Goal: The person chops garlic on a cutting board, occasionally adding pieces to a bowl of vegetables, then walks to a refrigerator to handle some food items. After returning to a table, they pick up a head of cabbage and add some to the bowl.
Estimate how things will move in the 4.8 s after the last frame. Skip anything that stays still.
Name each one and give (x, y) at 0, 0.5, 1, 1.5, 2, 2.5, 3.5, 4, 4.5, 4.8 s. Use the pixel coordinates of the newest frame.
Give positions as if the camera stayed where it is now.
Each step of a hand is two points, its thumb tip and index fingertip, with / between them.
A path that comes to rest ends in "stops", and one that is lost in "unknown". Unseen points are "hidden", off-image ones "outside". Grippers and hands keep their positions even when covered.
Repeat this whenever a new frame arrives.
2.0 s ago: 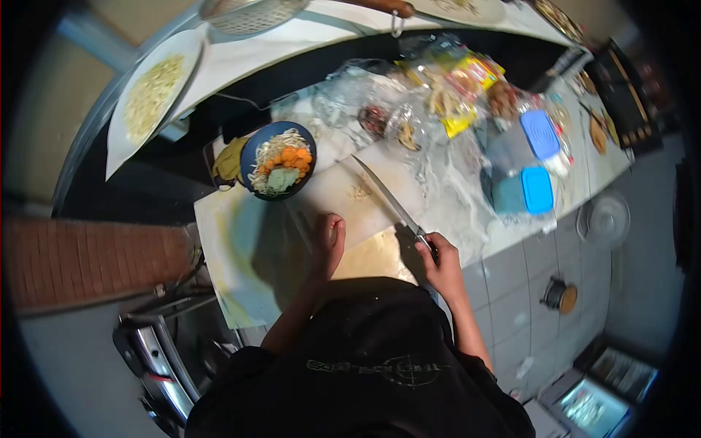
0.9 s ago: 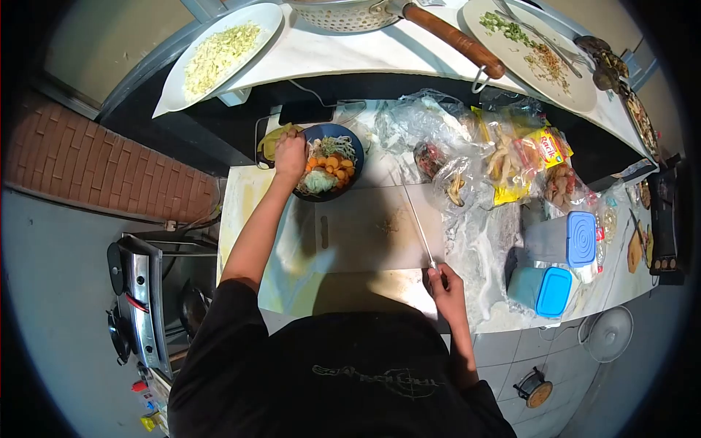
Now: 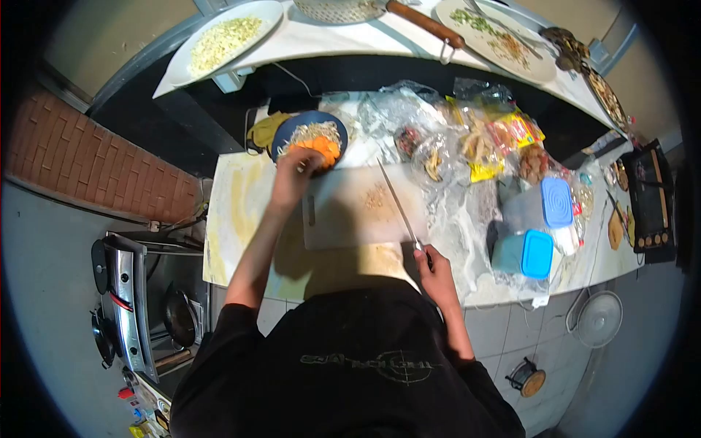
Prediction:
long kitchen knife: (403, 214) (386, 252) (378, 245) (386, 237) (396, 234) (398, 229) (394, 233) (383, 252) stops
left hand: (317, 157)/(319, 154) (350, 216)/(349, 214) (349, 214)/(349, 213) (338, 207)/(337, 204) (284, 137)/(283, 134) (289, 123)/(291, 122) (301, 139)/(304, 137) (343, 219)/(340, 213) stops
right hand: (417, 247)/(419, 258) (405, 280)/(405, 283) (397, 269)/(402, 273) (404, 264)/(411, 268) (413, 265)/(415, 273) (415, 260)/(416, 270) (413, 265)/(413, 274) (403, 278)/(407, 281) stops

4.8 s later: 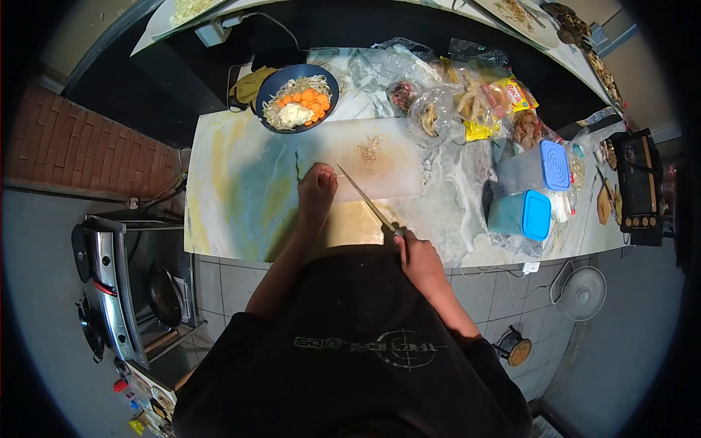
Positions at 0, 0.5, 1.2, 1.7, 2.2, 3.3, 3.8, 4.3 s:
long kitchen knife: (375, 210) (392, 191) (398, 187) (394, 186) (379, 201) (380, 200) (380, 193) (384, 196)
bean sprout: hidden hidden hidden (287, 77) (343, 177) (341, 175) (276, 111) hidden
left hand: (333, 174)/(329, 170) (270, 103)/(271, 101) (286, 89)/(285, 86) (282, 80)/(282, 79) (342, 177)/(341, 174) (340, 176)/(339, 174) (275, 113)/(277, 110) (293, 84)/(292, 77)
right hand: (397, 234)/(405, 241) (405, 229)/(409, 241) (415, 224)/(417, 234) (412, 223)/(413, 230) (402, 236)/(405, 243) stops

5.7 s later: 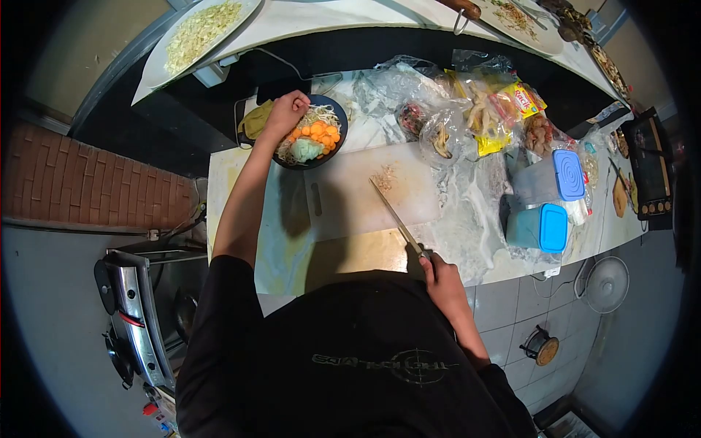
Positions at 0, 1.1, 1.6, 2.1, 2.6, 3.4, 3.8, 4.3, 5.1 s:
long kitchen knife: (402, 226) (403, 225) (392, 226) (390, 229) (380, 234) (379, 235) (379, 234) (376, 231) (386, 234)
left hand: (306, 104)/(307, 100) (284, 121)/(287, 117) (349, 202)/(351, 197) (348, 208)/(343, 206) stops
right hand: (423, 256)/(427, 260) (423, 254)/(427, 259) (415, 252)/(418, 258) (410, 254)/(414, 259) (404, 264)/(408, 265) (402, 265)/(409, 260) (402, 266)/(409, 261) (400, 260)/(411, 263) (409, 262)/(417, 266)

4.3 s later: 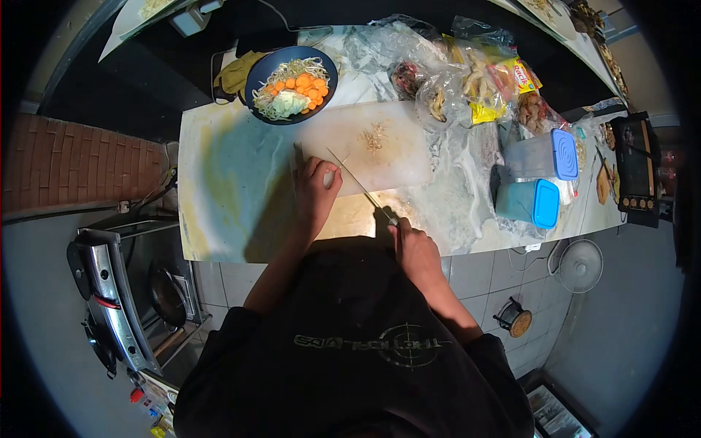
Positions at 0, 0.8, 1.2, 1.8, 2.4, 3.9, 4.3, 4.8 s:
long kitchen knife: (366, 193) (376, 197) (392, 179) (390, 185) (383, 185) (382, 196) stops
left hand: (337, 170)/(333, 169) (336, 168)/(332, 167) (282, 114)/(278, 112) (261, 82)/(264, 77) (264, 84)/(262, 79) (344, 167)/(342, 158) stops
right hand: (392, 225)/(403, 229) (402, 228)/(409, 232) (413, 219)/(419, 225) (412, 221)/(415, 225) (408, 220)/(410, 221) (409, 230)/(410, 237) (404, 233)/(409, 240) (404, 228)/(412, 232)

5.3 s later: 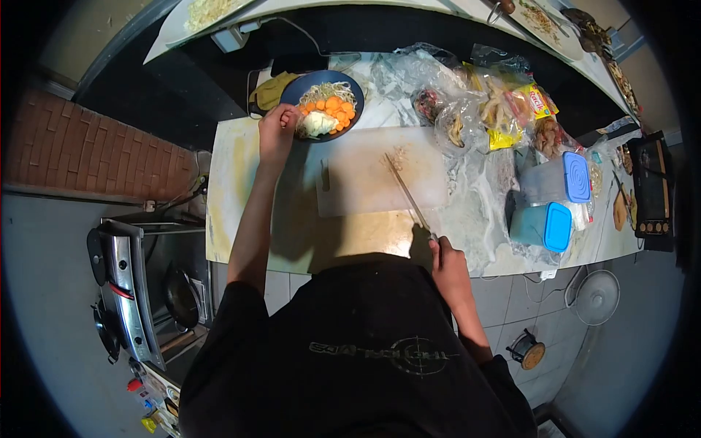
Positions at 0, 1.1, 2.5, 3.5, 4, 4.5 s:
long kitchen knife: (412, 201) (406, 204) (394, 212) (407, 205) (411, 205) (416, 207)
left hand: (295, 111)/(295, 109) (336, 128)/(332, 128) (368, 190)/(367, 185) (292, 104)/(292, 97) (299, 104)/(299, 99) (310, 94)/(309, 88)
right hand: (433, 241)/(438, 247) (426, 241)/(430, 242) (416, 241)/(422, 248) (429, 240)/(431, 244) stops

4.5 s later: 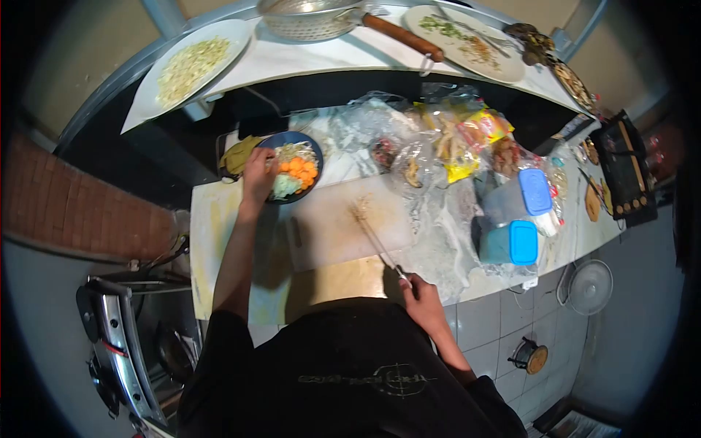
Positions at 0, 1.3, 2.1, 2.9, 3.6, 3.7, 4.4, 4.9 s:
long kitchen knife: (382, 252) (373, 244) (370, 251) (373, 247) (367, 262) (365, 261) (370, 252) (362, 250)
bean sprout: hidden hidden hidden (292, 135) (332, 241) (332, 238) (327, 241) hidden
left hand: (275, 157)/(272, 152) (291, 149)/(296, 143) (263, 164)/(261, 157) (294, 139)/(293, 137) (333, 240)/(330, 239) (332, 240)/(329, 240) (331, 239)/(328, 240) (264, 175)/(263, 175)
right hand: (402, 279)/(406, 283) (396, 276)/(401, 284) (393, 282)/(398, 288) (396, 279)/(400, 283) (392, 288)/(393, 295) (390, 287)/(391, 293) (392, 275)/(398, 282) (389, 278)/(392, 283)

